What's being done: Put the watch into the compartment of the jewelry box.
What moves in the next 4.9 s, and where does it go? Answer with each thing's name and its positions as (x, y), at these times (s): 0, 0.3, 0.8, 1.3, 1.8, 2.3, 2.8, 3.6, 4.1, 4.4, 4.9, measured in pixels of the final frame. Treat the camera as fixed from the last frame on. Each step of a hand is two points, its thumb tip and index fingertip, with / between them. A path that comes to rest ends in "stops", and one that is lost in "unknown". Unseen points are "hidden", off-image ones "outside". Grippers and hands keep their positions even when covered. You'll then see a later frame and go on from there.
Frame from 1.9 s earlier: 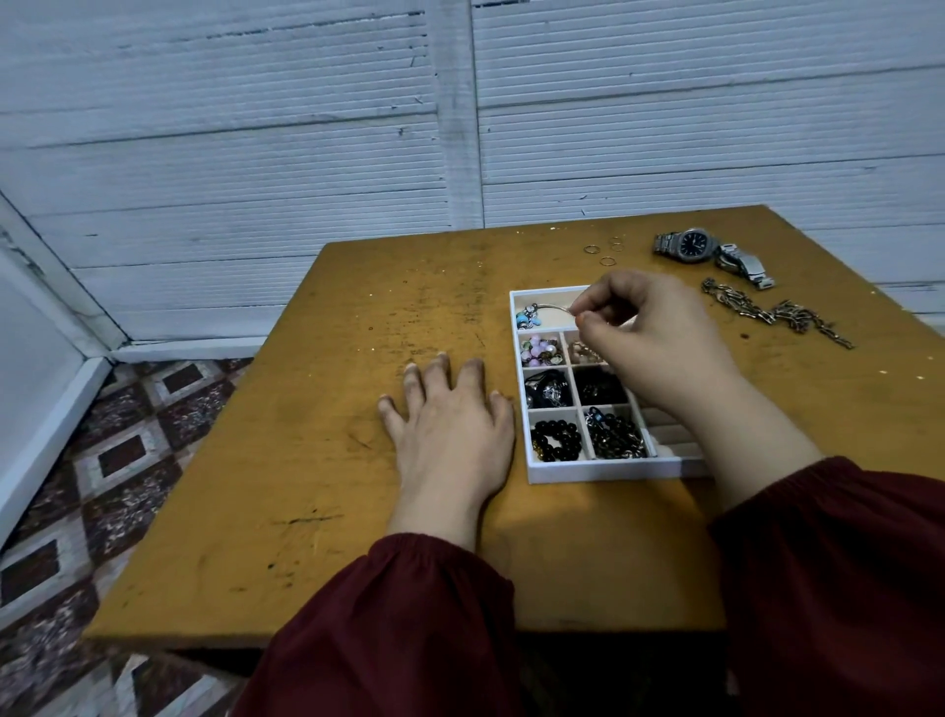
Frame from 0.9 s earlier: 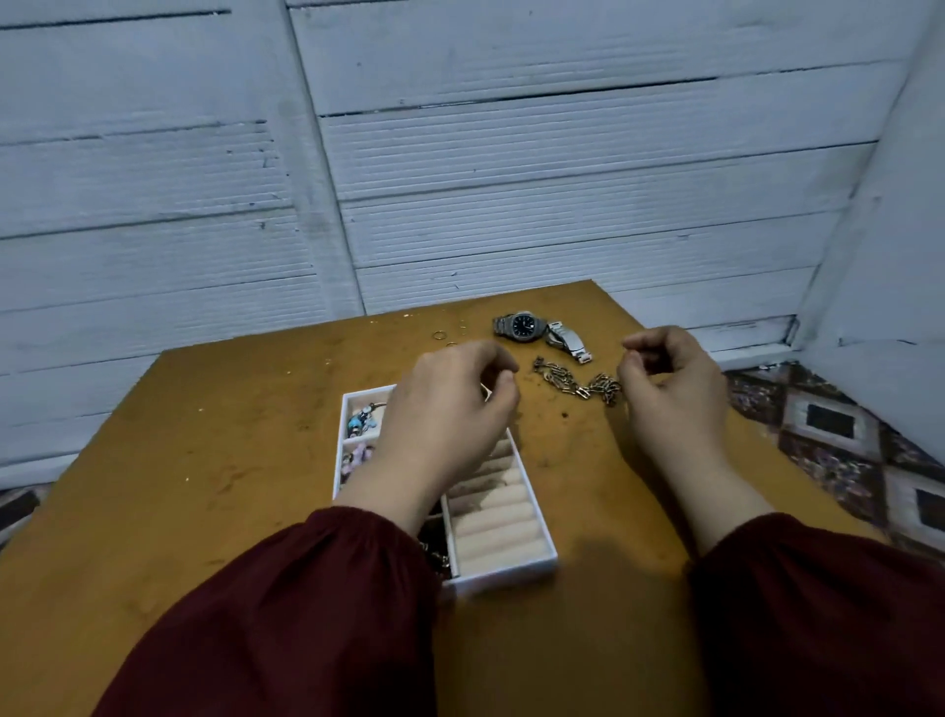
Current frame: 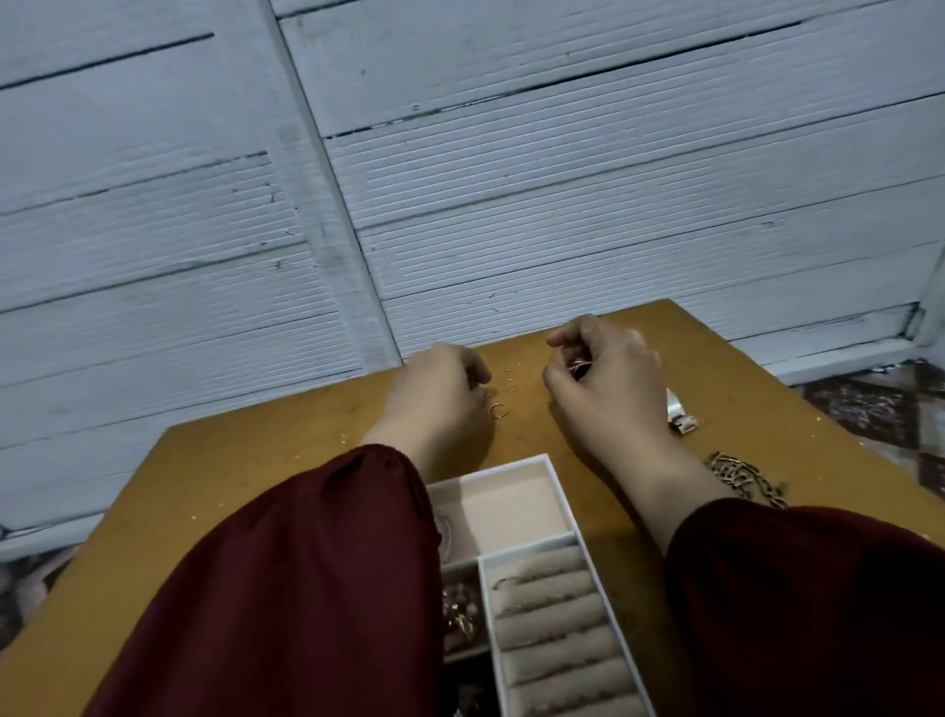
large silver watch with dark dial: (577, 362) (576, 373) (582, 376) (577, 375) (565, 376) (634, 390) (718, 598) (712, 604) stops
thin gold ring: (498, 411) hidden hidden hidden (497, 401) (495, 483) outside outside outside outside outside
left hand: (483, 388)/(493, 381) (498, 394)/(497, 394) (509, 402)/(490, 398) (498, 387)/(490, 393) (488, 394)/(490, 403) (477, 476)/(496, 473) outside outside/(590, 707) outside/(600, 712) outside outside
right hand: (554, 349)/(546, 338) (569, 364)/(569, 330) (583, 380)/(577, 348) (570, 376)/(568, 353) (555, 374)/(571, 352) (623, 388)/(637, 361) (721, 621)/(743, 578) (706, 622)/(725, 585) (706, 623)/(718, 582) (709, 622)/(727, 585) (703, 625)/(716, 586)

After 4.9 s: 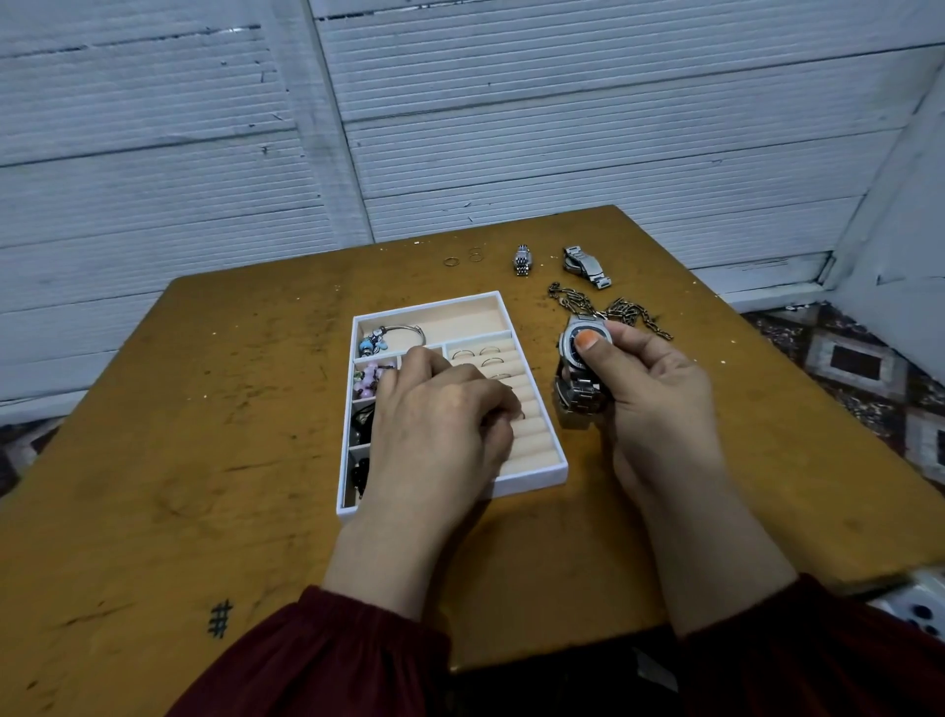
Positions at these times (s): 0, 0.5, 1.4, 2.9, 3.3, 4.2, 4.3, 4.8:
large silver watch with dark dial: (585, 350) (573, 339) (429, 281) (429, 306) (429, 297) (426, 309) stops
left hand: (509, 411)/(514, 405) (441, 351)/(456, 342) (312, 379)/(322, 353) (340, 362)/(324, 331) stops
right hand: (572, 338)/(584, 321) (564, 326)/(574, 308) (421, 277)/(424, 256) (429, 320)/(416, 290) (430, 301)/(424, 279) (427, 310)/(415, 291) (426, 314)/(413, 294) (432, 308)/(422, 291)

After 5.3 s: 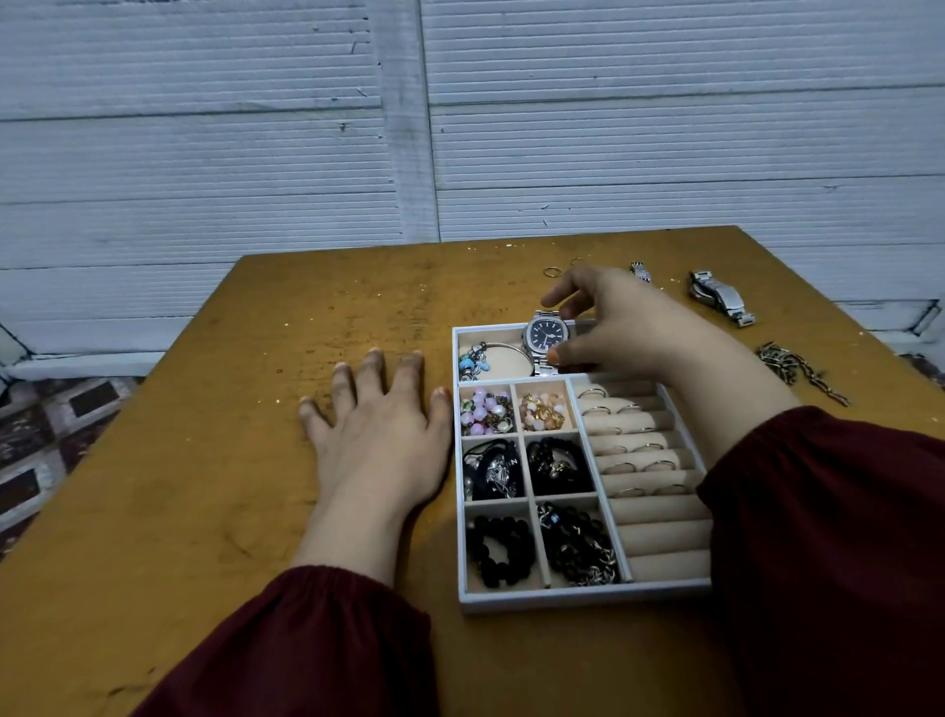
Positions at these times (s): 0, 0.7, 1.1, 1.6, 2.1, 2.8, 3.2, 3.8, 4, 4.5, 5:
small silver rectangular watch: (639, 272) (639, 272) (639, 272) (639, 272) (639, 272) (639, 272) (643, 273) (635, 272) (631, 271) (627, 275) (666, 228)
left hand: (438, 380)/(414, 341) (437, 379)/(413, 339) (438, 380)/(413, 340) (434, 378)/(413, 348) (466, 292)/(471, 274) (544, 252)/(560, 246) (560, 259)/(555, 256) (551, 250)/(550, 244) (558, 250)/(549, 246) (562, 250)/(554, 252) (563, 236)/(559, 244)
right hand: (546, 359)/(539, 311) (557, 336)/(544, 318) (556, 340)/(549, 312) (571, 296)/(576, 281) (636, 275)/(638, 254) (650, 263)/(662, 247) (624, 273)/(658, 257) (646, 265)/(657, 259) (650, 252)/(643, 257) (627, 273)/(640, 269) (661, 220)/(666, 234)

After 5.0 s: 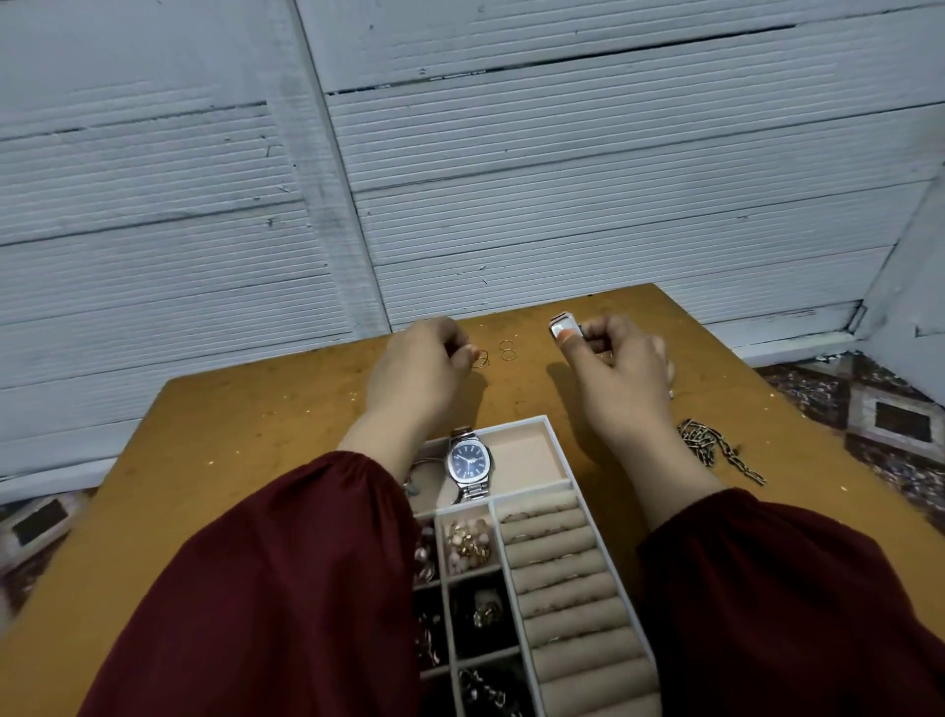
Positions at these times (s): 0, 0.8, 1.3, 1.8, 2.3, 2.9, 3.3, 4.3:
small silver rectangular watch: (565, 331) (685, 548) (693, 554) (683, 555) (678, 556) (629, 516) (529, 429) (491, 435)
thin gold ring: (481, 358) (550, 589) (574, 656) (568, 671) (570, 670) (562, 670) stops
left hand: (474, 343)/(470, 353) (527, 589)/(545, 608) (572, 658)/(573, 654) (560, 686)/(560, 668) (557, 687)/(557, 670) (383, 526)/(367, 485) (346, 497)/(340, 468) (350, 495)/(344, 459)
right hand: (560, 324)/(568, 334) (671, 534)/(681, 548) (678, 531)/(694, 547) (671, 533)/(681, 548) (668, 538)/(679, 552) (620, 500)/(632, 508) (529, 417)/(533, 416) (498, 427)/(485, 420)

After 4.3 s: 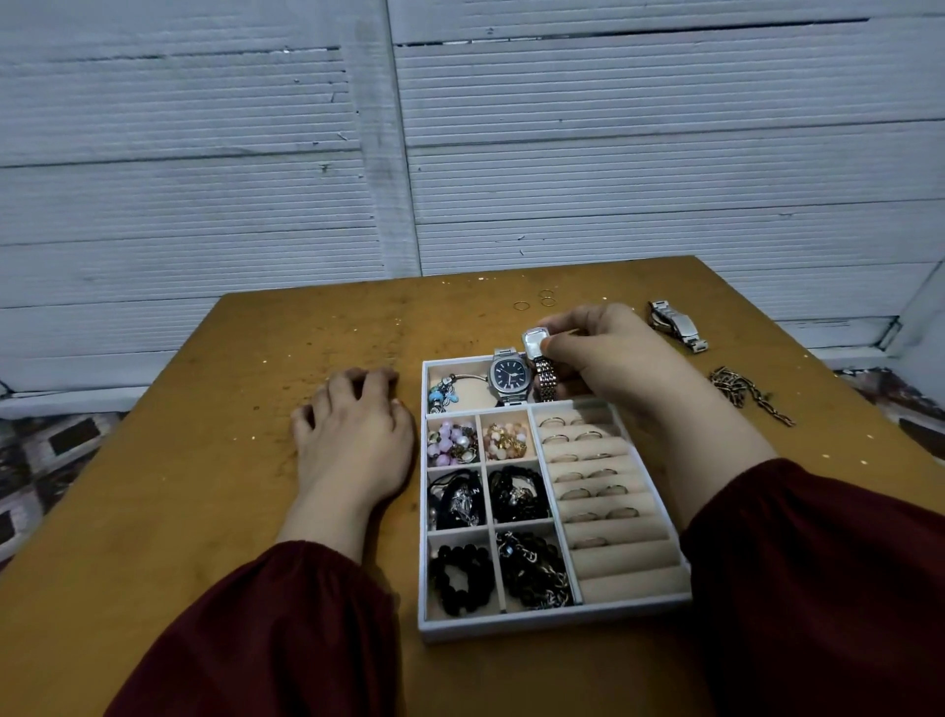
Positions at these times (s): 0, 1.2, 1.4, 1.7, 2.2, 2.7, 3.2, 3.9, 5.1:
small silver rectangular watch: (537, 347) (538, 358) (543, 362) (538, 365) stops
left hand: (395, 396)/(390, 368) (395, 395)/(390, 367) (395, 395)/(390, 367) (395, 396)/(390, 368) (394, 395)/(389, 368) (396, 395)/(389, 368) (394, 395)/(389, 368) (394, 396)/(389, 369) (517, 294)/(514, 288)
right hand: (544, 343)/(531, 336) (545, 353)/(537, 343) (551, 358)/(542, 349) (539, 359)/(543, 355) (547, 364)/(537, 343) (540, 359)/(542, 348) (542, 358)/(544, 345) (560, 343)/(553, 335) (558, 301)/(553, 290)

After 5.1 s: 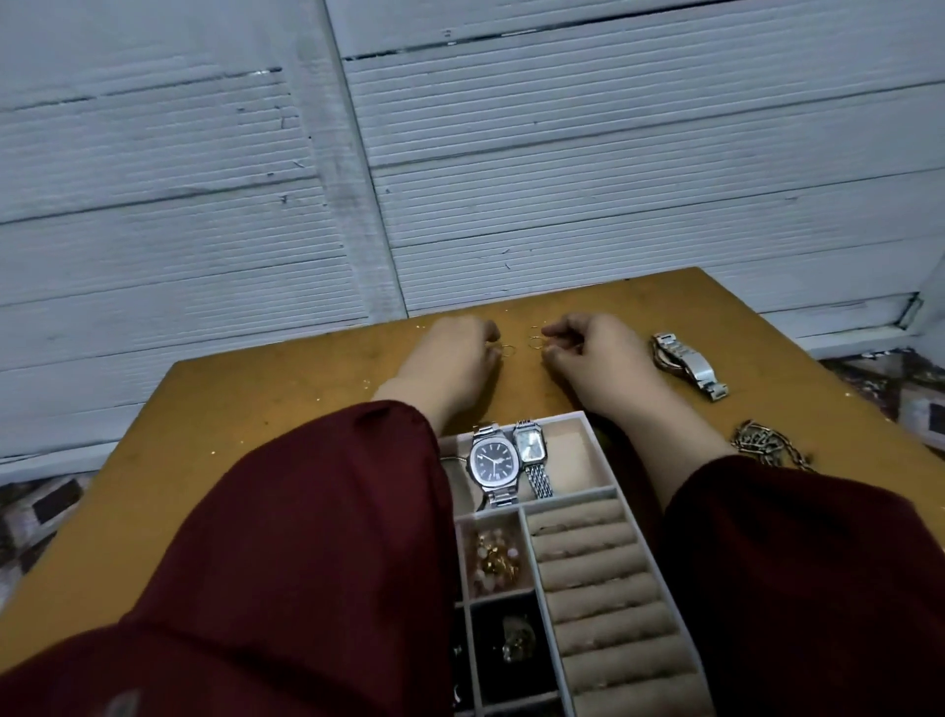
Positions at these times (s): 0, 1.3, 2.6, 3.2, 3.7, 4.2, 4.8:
thin gold ring: (506, 350) hidden (574, 640) outside stops
thin gold ring: (539, 344) hidden (751, 645) outside outside outside outside
left hand: (499, 343)/(496, 332) (495, 329)/(492, 328) (561, 643)/(577, 652) outside/(588, 716) outside outside outside
right hand: (547, 347)/(540, 332) (550, 329)/(549, 338) (764, 613)/(739, 620) (693, 695)/(674, 662) (691, 704)/(666, 695) (699, 716)/outside (753, 673)/(726, 563)

